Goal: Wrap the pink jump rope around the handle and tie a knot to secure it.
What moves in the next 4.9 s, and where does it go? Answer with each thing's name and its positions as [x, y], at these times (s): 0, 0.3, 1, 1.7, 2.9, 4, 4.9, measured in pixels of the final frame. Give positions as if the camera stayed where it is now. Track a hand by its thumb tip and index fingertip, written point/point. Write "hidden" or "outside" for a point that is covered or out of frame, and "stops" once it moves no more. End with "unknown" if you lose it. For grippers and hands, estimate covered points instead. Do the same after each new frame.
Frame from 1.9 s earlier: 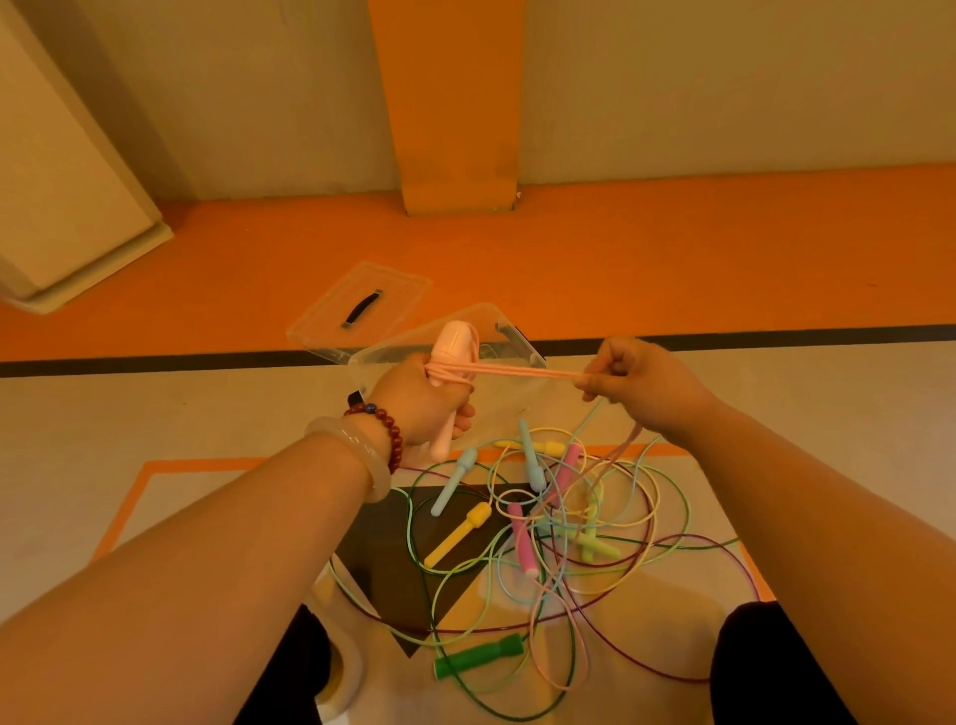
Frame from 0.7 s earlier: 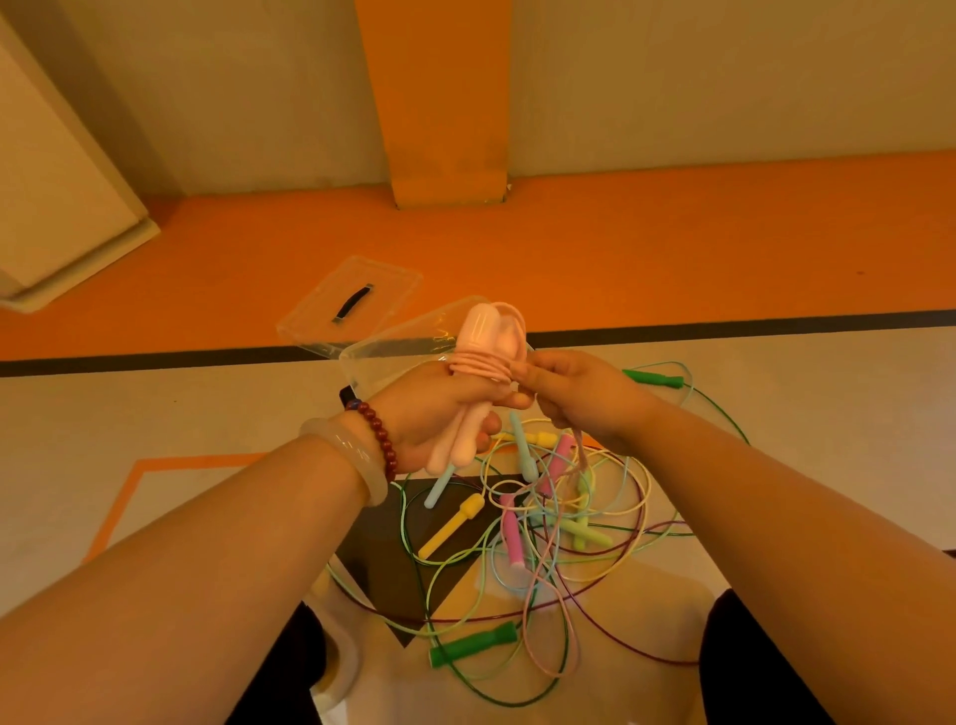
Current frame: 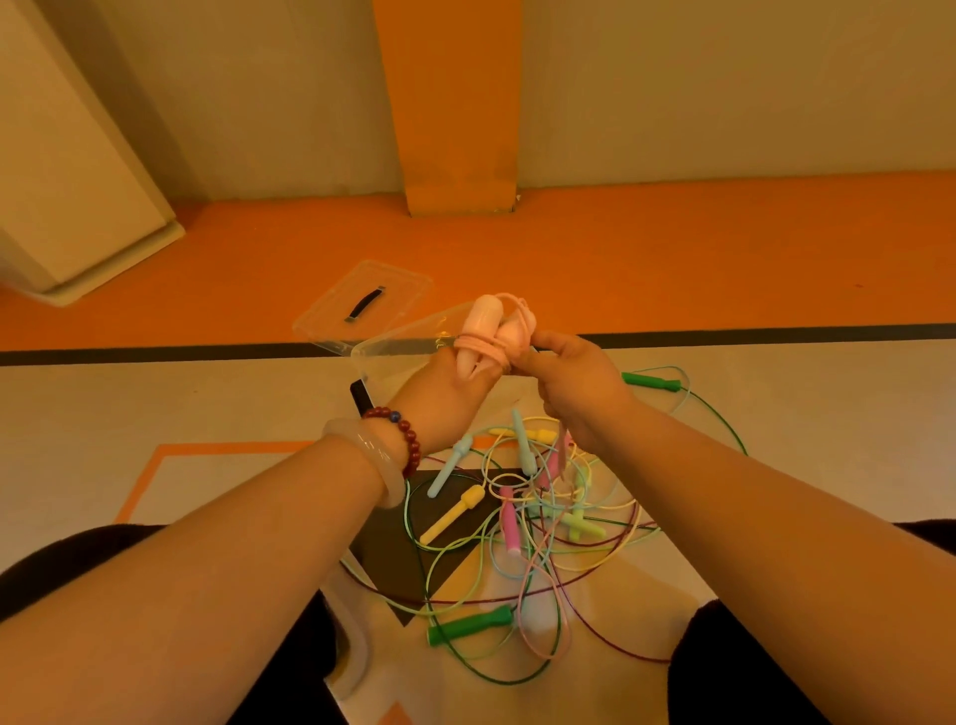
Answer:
pale pink jump rope: [484, 348] [492, 336] [463, 326] [481, 407] [486, 390] [475, 337] [472, 330]
left hand: [503, 358]/[493, 363] [478, 372]/[477, 368] [468, 362]/[461, 358] [451, 443]/[472, 419] [480, 357]/[456, 397] [452, 307]/[454, 344] [445, 313]/[459, 283]
right hand: [509, 345]/[507, 337] [521, 329]/[509, 341] [543, 386]/[537, 405] [568, 380]/[580, 388] [508, 388]/[505, 386] [494, 412]/[464, 366] [525, 396]/[518, 414]

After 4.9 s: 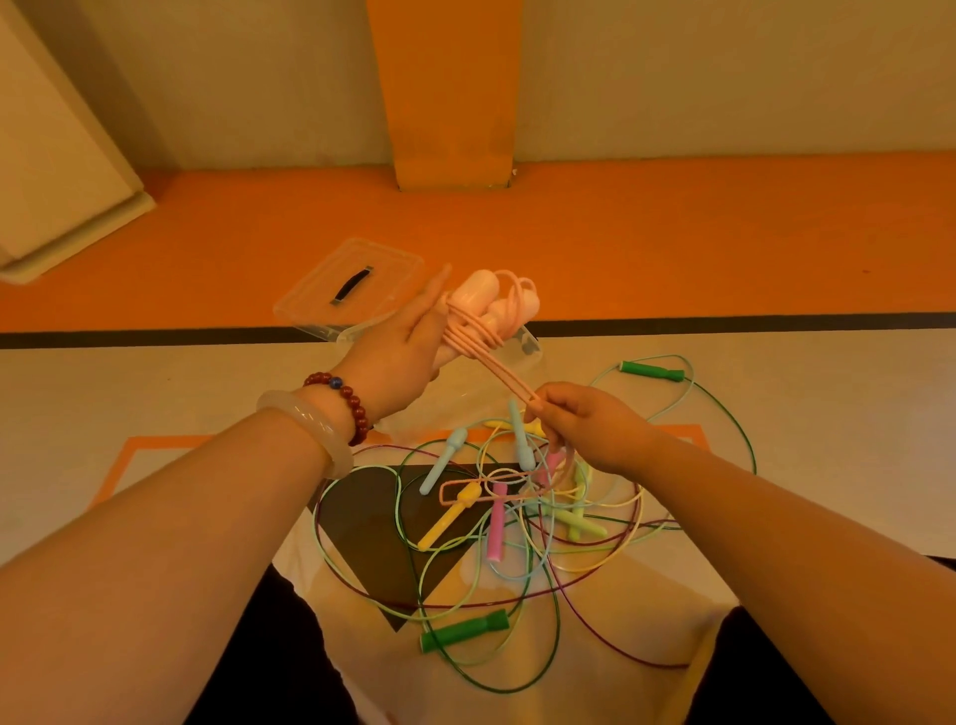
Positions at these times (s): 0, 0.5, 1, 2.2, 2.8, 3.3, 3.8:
pale pink jump rope: [474, 326] [473, 345] [474, 456] [445, 331] [465, 341] [468, 350] [464, 339]
left hand: [443, 307]/[459, 271] [452, 316]/[466, 324] [486, 400]/[458, 442] [404, 315]/[406, 317] [440, 314]/[447, 294] [448, 315]/[462, 312] [438, 305]/[457, 310]
right hand: [532, 400]/[524, 421] [533, 405]/[524, 424] [562, 416]/[582, 427] [473, 374]/[457, 382] [461, 413]/[440, 392] [474, 408]/[456, 394] [494, 388]/[477, 377]

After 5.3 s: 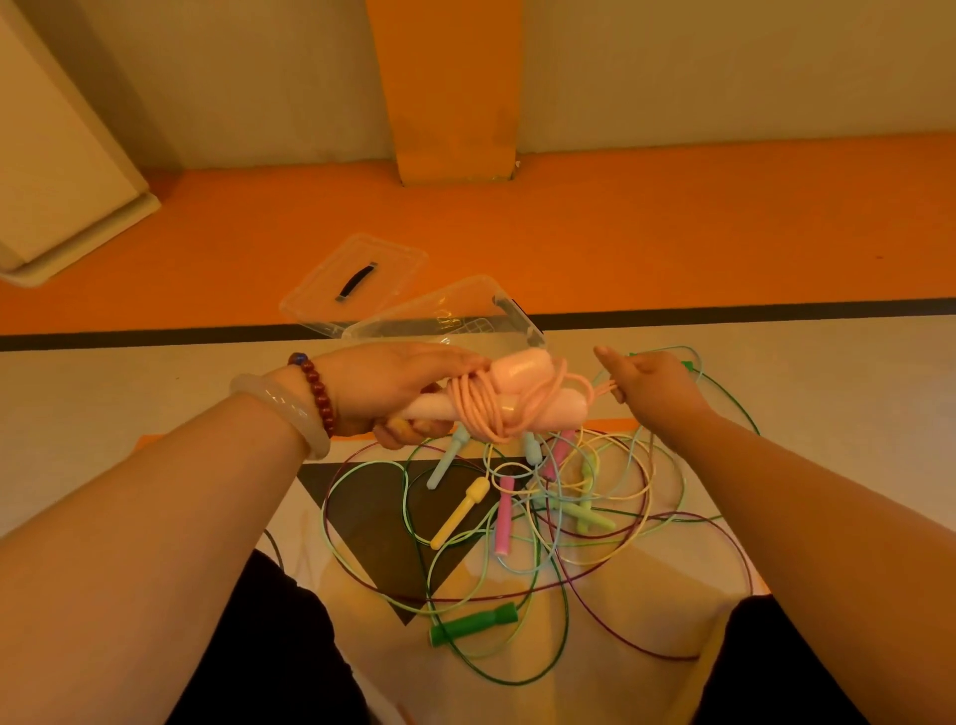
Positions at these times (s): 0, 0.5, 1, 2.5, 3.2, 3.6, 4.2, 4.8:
pale pink jump rope: [488, 404] [544, 538] [482, 374] [444, 297] [500, 319] [495, 319] [476, 335] [483, 328]
left hand: [480, 367]/[472, 407] [561, 490]/[511, 510] [467, 347]/[460, 382] [451, 287]/[446, 308] [480, 296]/[496, 341] [479, 299]/[516, 326] [492, 303]/[497, 322] [485, 295]/[500, 304]

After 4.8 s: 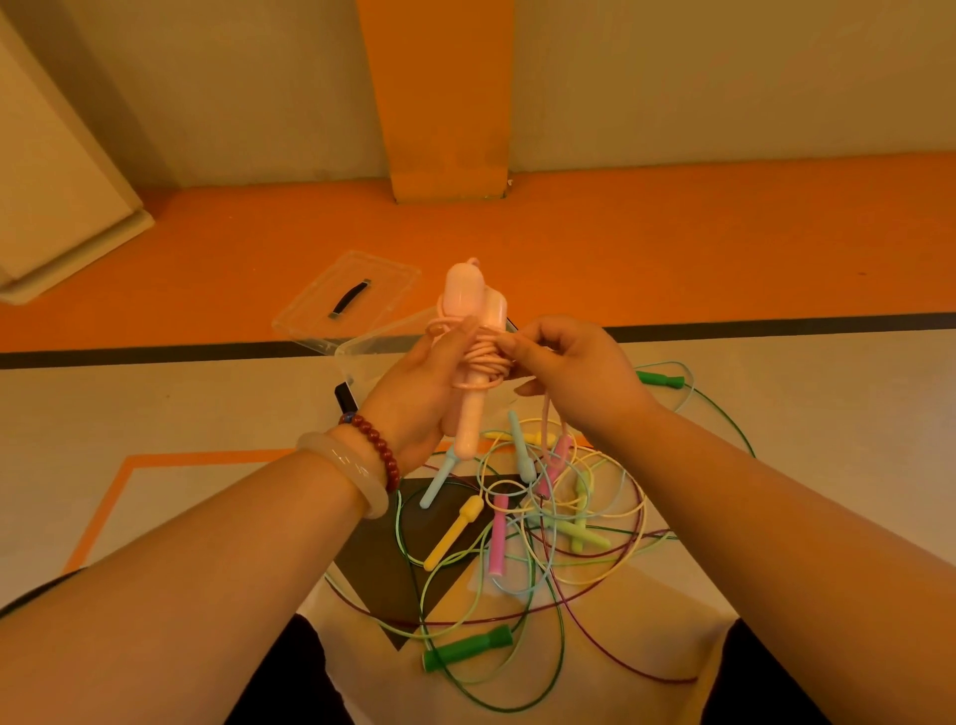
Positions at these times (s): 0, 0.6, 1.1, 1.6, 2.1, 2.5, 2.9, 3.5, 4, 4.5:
pale pink jump rope: [475, 350] [447, 337] [466, 342] [459, 327] [457, 317] [474, 319] [465, 331] [474, 357] [480, 366] [503, 386]
left hand: [477, 318]/[492, 325] [477, 316]/[444, 305] [508, 393]/[455, 287] [495, 367]/[479, 308] [486, 334]/[463, 329] [483, 326]/[476, 316] [470, 312]/[461, 334] [464, 303]/[493, 381] [470, 303]/[486, 375] [512, 347]/[511, 374]
right hand: [499, 336]/[501, 356] [477, 349]/[479, 370] [507, 339]/[495, 363] [514, 334]/[500, 344] [499, 333]/[488, 340] [492, 342]/[482, 347] [485, 338]/[478, 349] [495, 337]/[498, 278] [493, 326]/[503, 295] [509, 323]/[515, 329]

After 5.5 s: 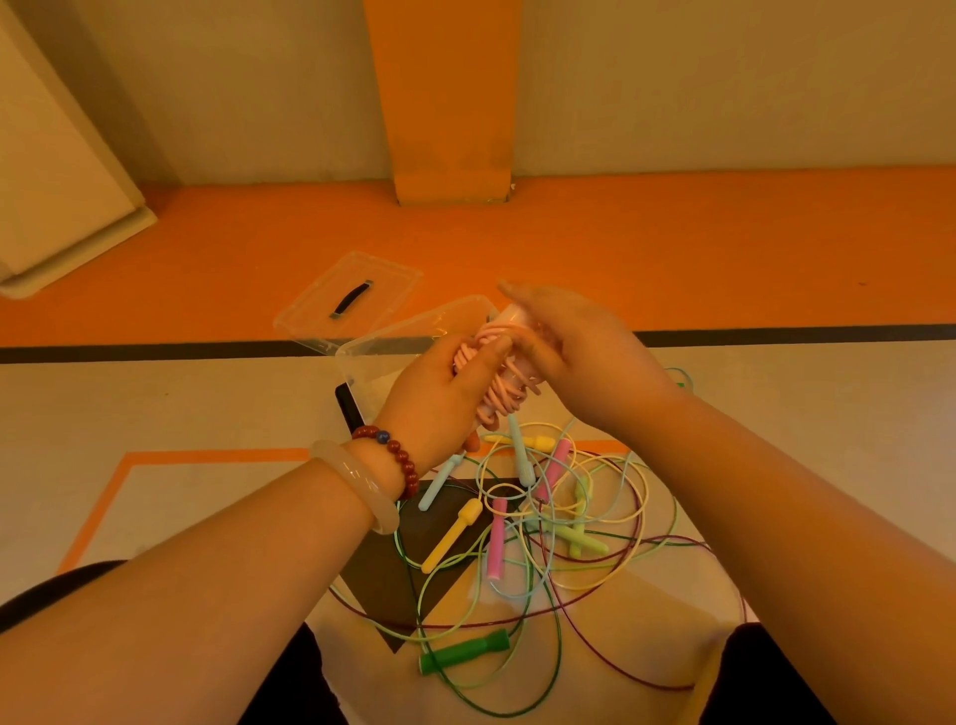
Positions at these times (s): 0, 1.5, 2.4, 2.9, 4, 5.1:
pale pink jump rope: [497, 371] [477, 333] [479, 337] [478, 336] [459, 323] [456, 329]
left hand: [500, 333]/[502, 351] [470, 327]/[480, 347] [488, 318]/[489, 324] [493, 322]/[488, 317] [470, 307]/[471, 315] [443, 317]/[451, 328]
right hand: [506, 323]/[496, 263] [515, 331]/[512, 336] [524, 285]/[514, 279] [527, 286]/[516, 288] [491, 344]/[484, 327] [518, 354]/[523, 391]

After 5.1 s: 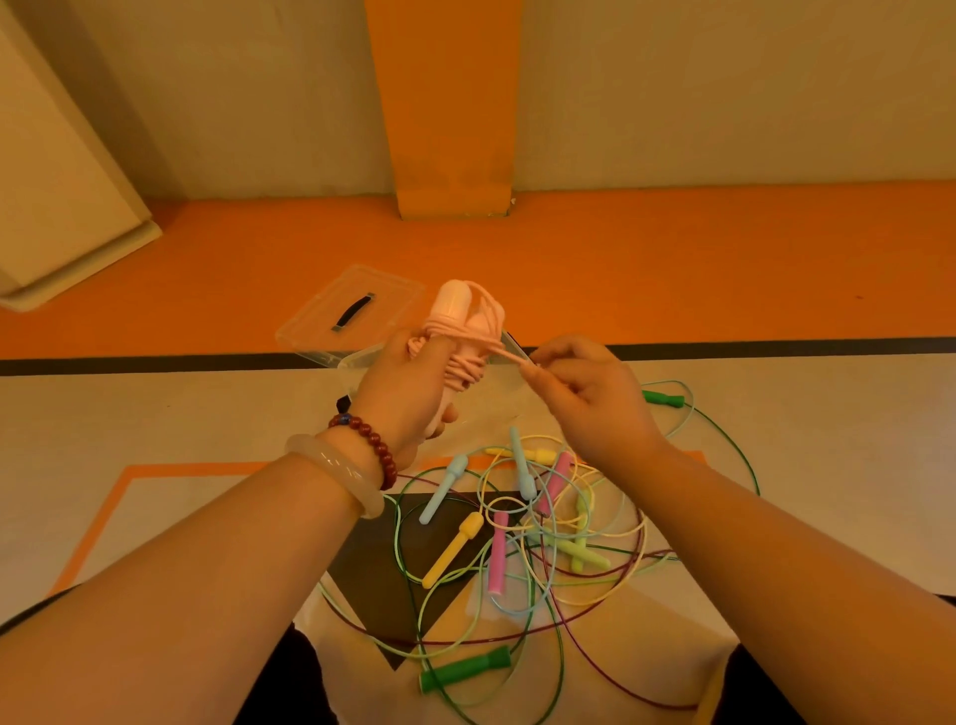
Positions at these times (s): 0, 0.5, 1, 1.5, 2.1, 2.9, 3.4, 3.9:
pale pink jump rope: [459, 344] [472, 340] [456, 337] [478, 352] [475, 355] [473, 356] [465, 374] [486, 393]
left hand: [446, 332]/[454, 343] [452, 299]/[475, 340] [438, 297]/[449, 327] [465, 311]/[470, 331] [503, 330]/[493, 309] [499, 337]/[493, 321] [482, 355]/[490, 351] [517, 365]/[520, 366]
right hand: [520, 368]/[525, 405] [540, 364]/[541, 375] [537, 335]/[535, 327] [494, 348]/[499, 368] [499, 331]/[486, 337] [495, 354]/[498, 345] [519, 323]/[511, 302] [519, 335]/[521, 324]

